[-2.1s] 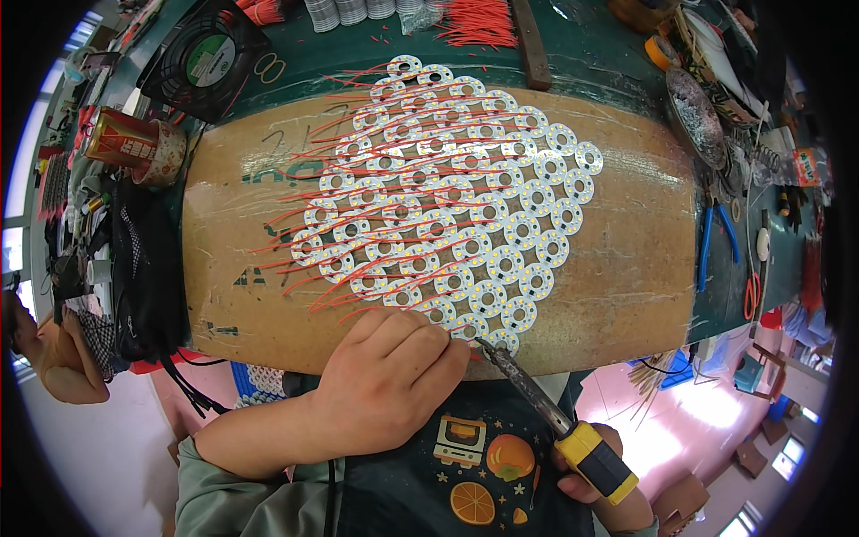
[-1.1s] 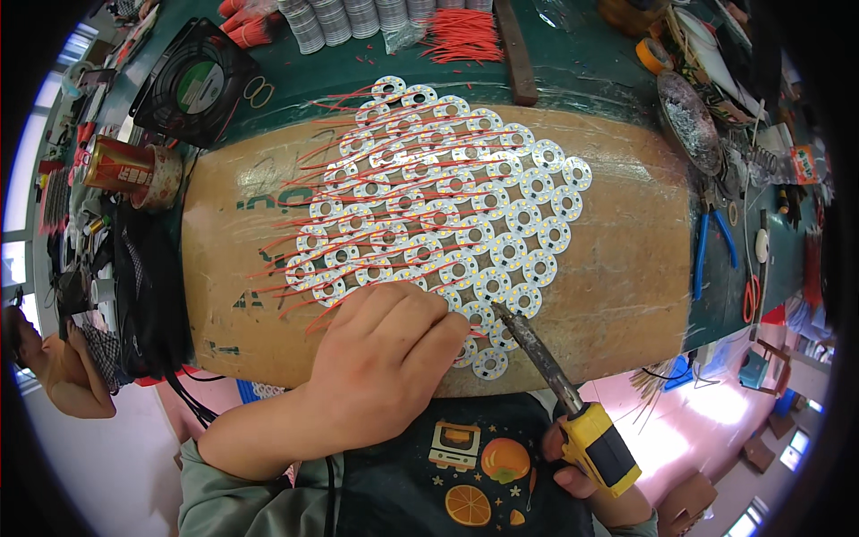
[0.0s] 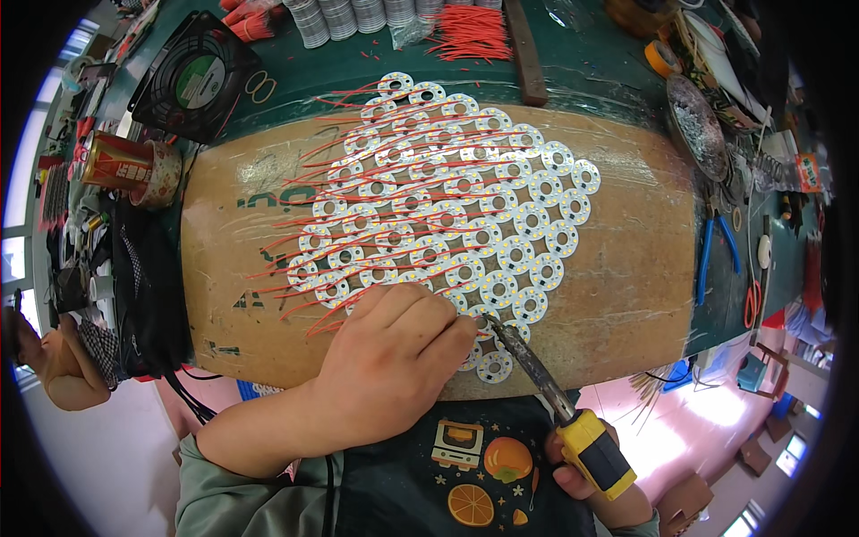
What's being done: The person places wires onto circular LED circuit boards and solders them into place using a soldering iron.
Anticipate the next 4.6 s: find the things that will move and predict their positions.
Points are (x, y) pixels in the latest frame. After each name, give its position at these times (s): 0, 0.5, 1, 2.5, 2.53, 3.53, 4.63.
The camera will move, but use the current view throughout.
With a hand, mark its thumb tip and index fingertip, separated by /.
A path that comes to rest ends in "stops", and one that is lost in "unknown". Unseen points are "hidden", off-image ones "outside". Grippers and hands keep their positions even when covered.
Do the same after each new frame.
few short red wires: (478, 320) (478, 320) hidden (482, 319) (482, 320) (482, 339) (482, 338)
right hand: (543, 476)/(544, 441) (537, 477)/(550, 448) (536, 475)/(549, 449) (542, 478)/(544, 443) (542, 478)/(545, 443) (541, 484)/(556, 457) (543, 482)/(548, 452)

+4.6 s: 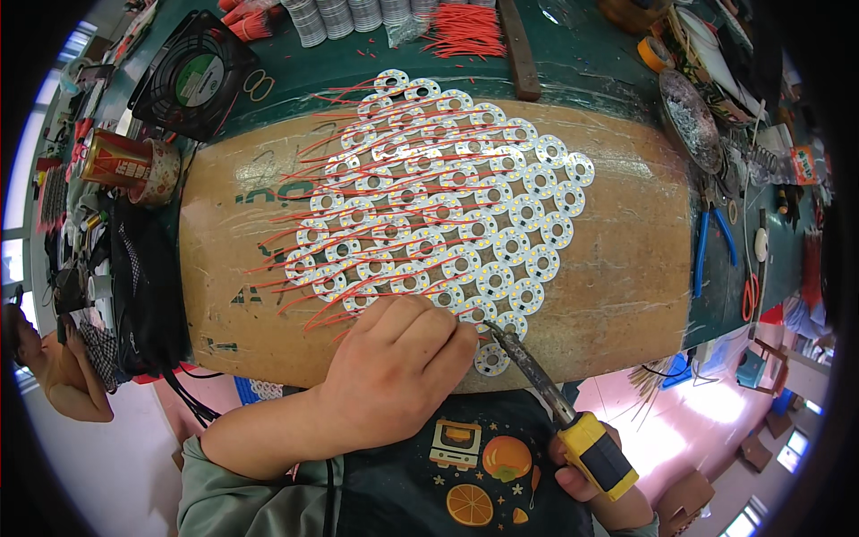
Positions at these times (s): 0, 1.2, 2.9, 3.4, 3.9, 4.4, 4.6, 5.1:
yellow soldering iron gun: (577, 430) (584, 414) (577, 413) (576, 414) (577, 413) (577, 412) (576, 415) (604, 409)
few short red wires: (479, 330) (468, 315) (471, 297) stops
left hand: (442, 352)/(467, 334) (430, 344)/(463, 321) (433, 319)/(461, 299) stops
right hand: (544, 476)/(548, 445) (545, 465)/(552, 446) (541, 464)/(538, 430) (539, 462)/(541, 431) (538, 462)/(541, 431) (537, 464)/(539, 431) (539, 464)/(540, 432) (555, 459)/(561, 440)

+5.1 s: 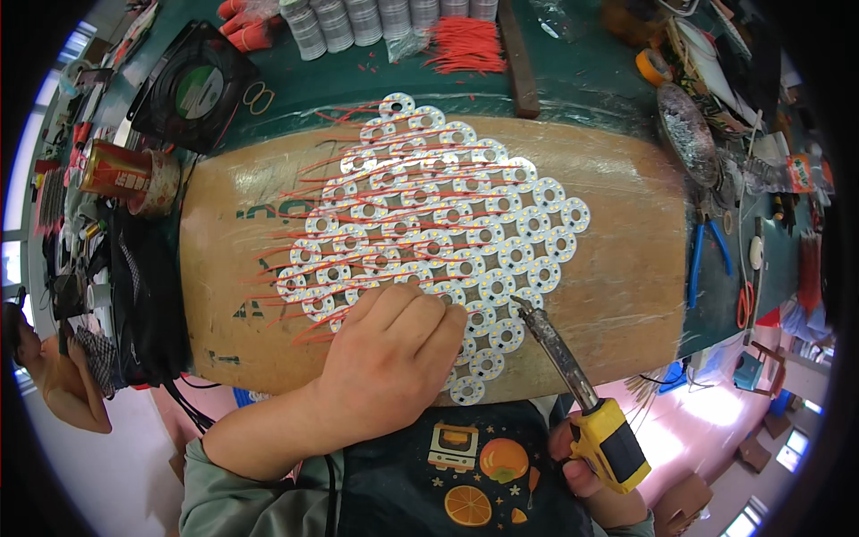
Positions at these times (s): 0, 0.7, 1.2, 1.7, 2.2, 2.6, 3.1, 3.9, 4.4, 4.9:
yellow soldering iron gun: (597, 419) (716, 265) (679, 272) (681, 269) (680, 268) (681, 269) (676, 316) (563, 434) stops
small bunch of red wires: hidden hidden (469, 57) (463, 54) (443, 48) (419, 66) (487, 286) (475, 339) stops
left hand: (434, 338)/(461, 314) (416, 154)/(416, 141) (455, 60)/(445, 56) (448, 60)/(443, 53) (414, 59)/(413, 54) (368, 101)/(362, 95) (456, 304)/(472, 276) (439, 357)/(464, 340) stops
right hand: (549, 468)/(555, 450) (689, 311)/(686, 266) (648, 322)/(647, 271) (649, 322)/(646, 267) (647, 321)/(645, 268) (652, 324)/(648, 270) (647, 375)/(640, 308) (534, 480)/(541, 454) (539, 476)/(548, 462) (537, 476)/(549, 461)

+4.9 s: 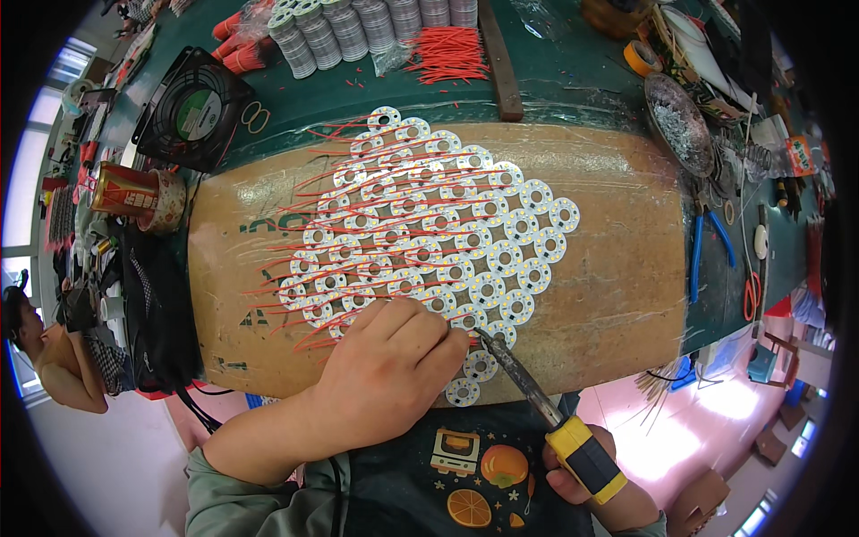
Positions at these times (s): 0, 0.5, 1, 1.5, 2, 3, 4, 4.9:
yellow soldering iron gun: (566, 434) (581, 427) (578, 414) (575, 414) (575, 414) (586, 426) (575, 426) (582, 423)
small bunch of red wires: (472, 337) (464, 352) (478, 307) (479, 306) (479, 304) (481, 321) stops
left hand: (438, 356)/(461, 339) (433, 366)/(451, 350) (446, 328)/(467, 309) (445, 325)/(469, 307) (447, 325)/(470, 307) (449, 338)/(473, 318) stops
right hand: (540, 477)/(554, 462) (547, 473)/(547, 442) (538, 464)/(542, 436) (538, 464)/(543, 431) (537, 464)/(540, 429) (546, 472)/(549, 439) (541, 469)/(554, 447) (544, 472)/(556, 460)

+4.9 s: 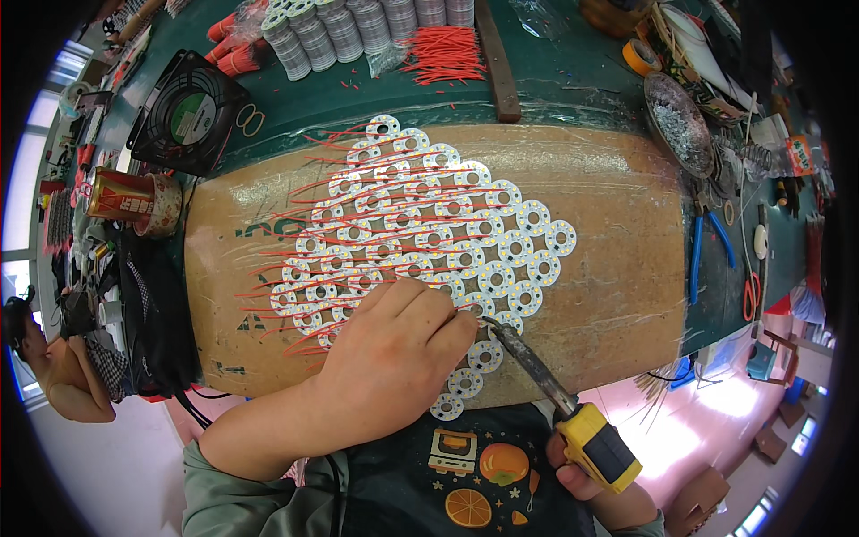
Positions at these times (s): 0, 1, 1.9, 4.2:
yellow soldering iron gun: (580, 423) (589, 384) (587, 383) (591, 396)
small bunch of red wires: (479, 322) (496, 275) (493, 273) (497, 291)
left hand: (451, 340)/(467, 324) (460, 295)/(485, 280) (460, 291)/(483, 279) (460, 306)/(488, 294)
right hand: (543, 473)/(554, 460) (548, 441)/(558, 436) (546, 441)/(556, 437) (550, 452)/(559, 447)

